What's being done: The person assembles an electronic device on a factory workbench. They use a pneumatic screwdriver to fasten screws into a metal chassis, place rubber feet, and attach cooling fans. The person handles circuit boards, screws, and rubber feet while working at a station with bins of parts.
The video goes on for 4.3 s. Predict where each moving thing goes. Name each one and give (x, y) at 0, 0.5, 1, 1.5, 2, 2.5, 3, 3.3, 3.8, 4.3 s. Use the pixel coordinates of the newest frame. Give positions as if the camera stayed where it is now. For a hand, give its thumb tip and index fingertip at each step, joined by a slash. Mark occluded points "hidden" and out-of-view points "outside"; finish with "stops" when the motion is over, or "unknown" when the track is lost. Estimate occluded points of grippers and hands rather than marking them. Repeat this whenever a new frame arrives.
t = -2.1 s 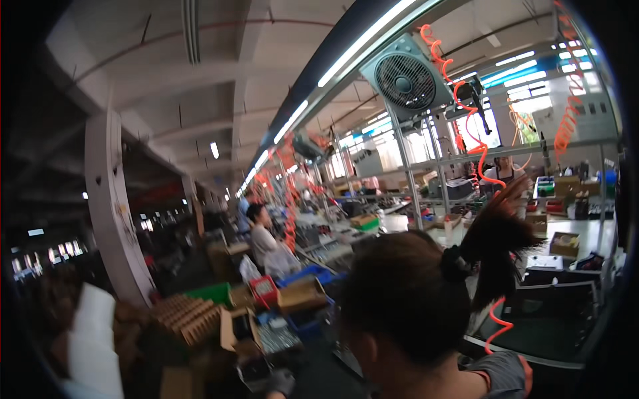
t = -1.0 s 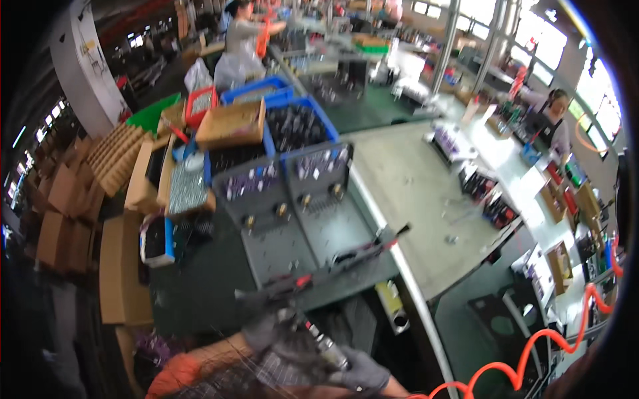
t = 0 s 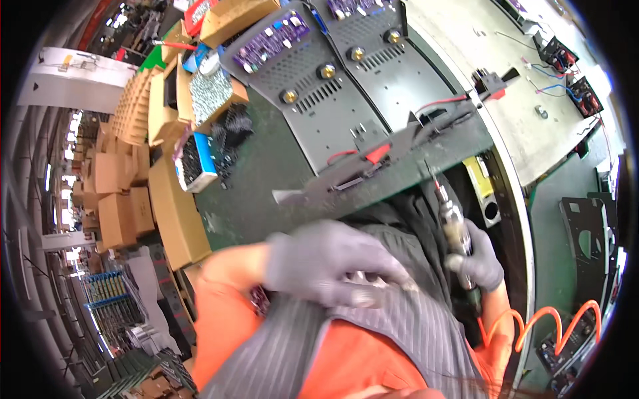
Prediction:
pneumatic screwdriver: (454, 231) (457, 207) (455, 210) (439, 224) (435, 227) (439, 257) (455, 248) (462, 240) (495, 190) (495, 183)
metal chassis with fan and circuit board: (404, 80) (422, 103) (442, 102) (409, 84) (409, 84) (409, 84) (409, 84) (409, 84) (406, 63) (403, 61)
left hand: (379, 293)/(405, 257) (471, 113)/(424, 108) (448, 80)/(432, 91) (228, 187)/(227, 180) (244, 188)/(239, 189) (383, 184)/(395, 182) (395, 176)/(407, 175) (424, 205)/(430, 194) (478, 118)/(456, 84) (457, 118)/(438, 110)
right hand: (445, 266)/(448, 228) (445, 245)/(446, 209) (445, 241)/(445, 204) (442, 249)/(443, 222) (436, 252)/(440, 222) (429, 296)/(431, 255) (436, 287)/(437, 246) (441, 275)/(450, 230) (476, 220)/(484, 184) (478, 218)/(483, 187)

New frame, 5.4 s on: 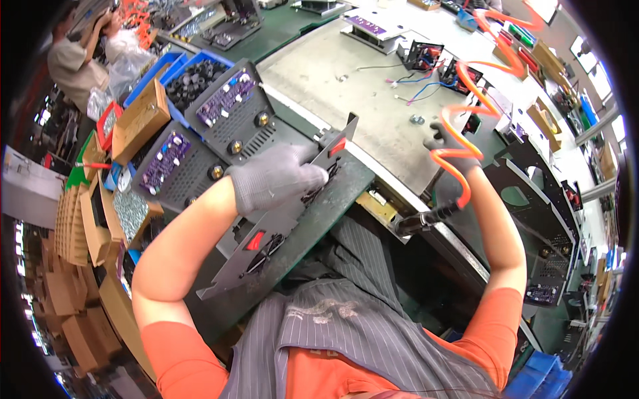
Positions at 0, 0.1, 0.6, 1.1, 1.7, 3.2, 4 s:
metal chassis with fan and circuit board: (225, 227) (225, 227) (195, 200) (228, 192) (296, 150) (283, 158) (283, 158)
metal chassis with fan and circuit board: (280, 140) (278, 139) (270, 147) (270, 68) (231, 89) (236, 102) (236, 102)
purple-sleeved metal strip: hidden hidden hidden hidden hidden (151, 104) (224, 226)
purple-sleeved metal strip: hidden hidden hidden hidden hidden (144, 105) (201, 238)
left hand: (320, 178)/(323, 163) (317, 178)/(320, 166) (314, 222)/(287, 205) (230, 77)/(246, 81) (217, 112)/(230, 99) (145, 113)/(142, 113) (208, 238)/(189, 215)
right hand: (427, 146)/(428, 137) (422, 129)/(424, 116) (419, 150)/(420, 144) (470, 180)/(471, 166) (370, 228)/(366, 225) (336, 186)/(328, 180) (326, 165)/(319, 163)

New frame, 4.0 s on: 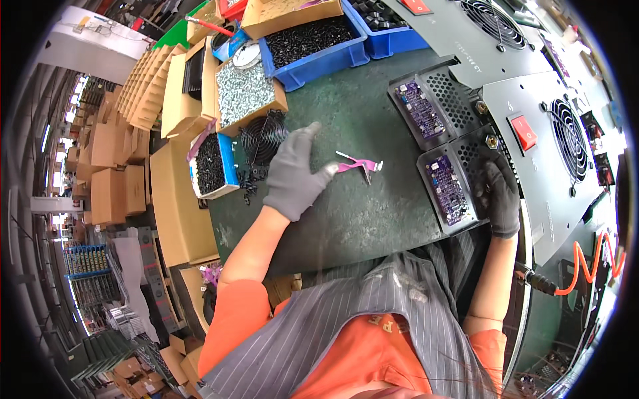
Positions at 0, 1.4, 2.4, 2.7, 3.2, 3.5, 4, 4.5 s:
purple-sleeved metal strip: (351, 164) (351, 164) (351, 164) (351, 164) (351, 164) (351, 164) (351, 164) (362, 177)
left hand: (338, 167)/(327, 130) (457, 60)/(451, 53) (376, 139)/(378, 116) (348, 180)/(354, 156) (349, 179)/(356, 157) (350, 178)/(355, 157) (349, 175)/(353, 151) (351, 163)/(351, 152)
right hand: (490, 168)/(481, 159) (471, 73)/(471, 66) (462, 75)/(467, 69) (480, 120)/(486, 112) (496, 174)/(500, 167) (498, 174)/(501, 167) (478, 144)/(481, 135) (478, 177)/(468, 159)

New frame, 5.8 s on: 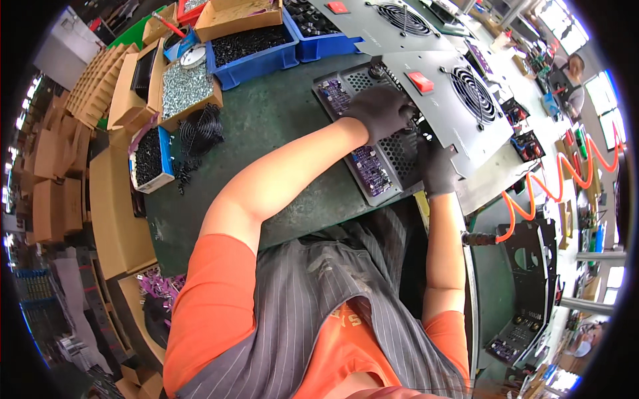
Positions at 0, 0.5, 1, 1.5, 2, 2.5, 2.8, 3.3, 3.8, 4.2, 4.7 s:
metal chassis with fan and circuit board: (424, 125) (424, 125) (424, 125) (424, 125) (424, 125) (424, 125) (424, 125) (424, 125) (419, 119) (432, 114) (479, 118)
metal chassis with fan and circuit board: (384, 45) (384, 45) (384, 45) (384, 45) (384, 45) (384, 45) (384, 45) (384, 45) (375, 35) (390, 45) (451, 53)
purple-sleeved metal strip: (411, 118) hidden hidden hidden hidden hidden hidden hidden hidden (425, 107) (482, 111)
green conveyor pallet: (504, 289) (504, 289) (504, 289) (504, 289) (504, 289) (504, 289) (504, 289) (504, 289) (504, 289) (504, 289) (521, 280)
left hand: (409, 113)/(404, 102) (411, 109)/(405, 101) (310, 133)/(314, 115) (310, 142)/(315, 128) (310, 143)/(314, 129) (310, 143)/(315, 131) (309, 143)/(315, 131) (318, 104)/(324, 97) (394, 38)/(400, 43) (435, 29)/(437, 32) (482, 55)/(483, 62)
right hand: (421, 139)/(428, 125) (412, 118)/(411, 110) (402, 115)/(400, 110) (403, 114)/(404, 111) (404, 112)/(406, 110) (403, 111)/(407, 110) (404, 113)/(409, 113) (402, 122)/(410, 124) (429, 254)/(428, 258) (475, 231)/(474, 230) (467, 220)/(471, 213)

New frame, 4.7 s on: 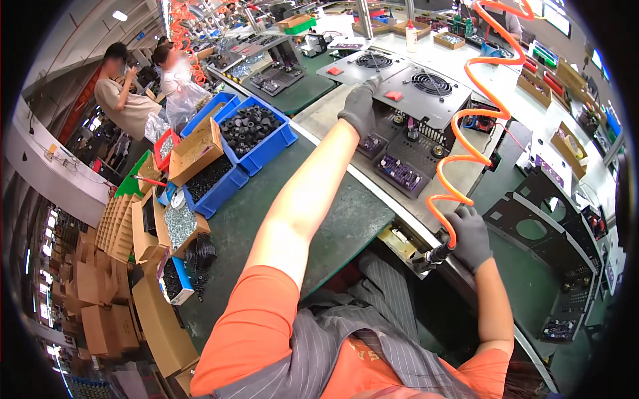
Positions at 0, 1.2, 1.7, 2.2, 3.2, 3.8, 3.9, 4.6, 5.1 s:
metal chassis with fan and circuit board: (419, 130) (303, 83) stops
metal chassis with fan and circuit board: (364, 90) (287, 76) stops
purple-sleeved metal strip: (411, 124) (327, 87) hidden hidden hidden hidden hidden hidden hidden
green conveyor pallet: (524, 259) (523, 245) (529, 263) (519, 248) (408, 160) stops
red rocker switches: hidden hidden hidden hidden hidden hidden hidden (528, 195) (494, 189)
left hand: (369, 80)/(378, 83) (296, 200)/(290, 186) (295, 199)/(291, 186) (291, 199)/(289, 185) (283, 196)/(282, 184) (281, 198)/(280, 186) (280, 199)/(279, 187) (279, 201)/(279, 189) (298, 183)/(293, 174)
right hand: (447, 233)/(449, 224) (366, 168)/(364, 159) (492, 248)/(496, 240) (497, 251)/(508, 249) (476, 250)/(468, 244) (528, 260)/(530, 258) (535, 251)/(535, 249) (519, 197)/(538, 206) (488, 195)/(497, 185)

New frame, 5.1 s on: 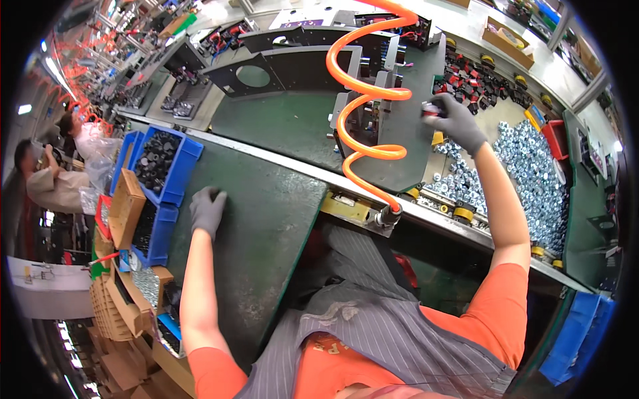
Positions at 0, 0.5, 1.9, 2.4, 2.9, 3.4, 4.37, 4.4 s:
bare metal chassis with round hole: (285, 75) (277, 71) (207, 299) (189, 308) (223, 287) (226, 282) (220, 268) (220, 268)
bare metal chassis with round hole: (310, 42) (309, 38) (234, 286) (239, 259) (253, 226) (245, 224) (230, 224) (230, 224)
red rocker switches: (431, 111) (409, 119) (362, 116) stops
left hand: (222, 191)/(215, 184) (398, 83)/(367, 67) (288, 348)/(274, 335) (267, 337)/(243, 299) (260, 310)/(253, 296) (300, 323)/(262, 298) (237, 281)/(222, 260) (237, 281)/(222, 260)
right hand: (428, 118)/(435, 103) (403, 134)/(414, 111) (384, 262)/(369, 241) (324, 236)/(305, 237) (330, 204)/(314, 201) (299, 208)/(296, 192) (163, 190)/(154, 170) (163, 185)/(151, 166)

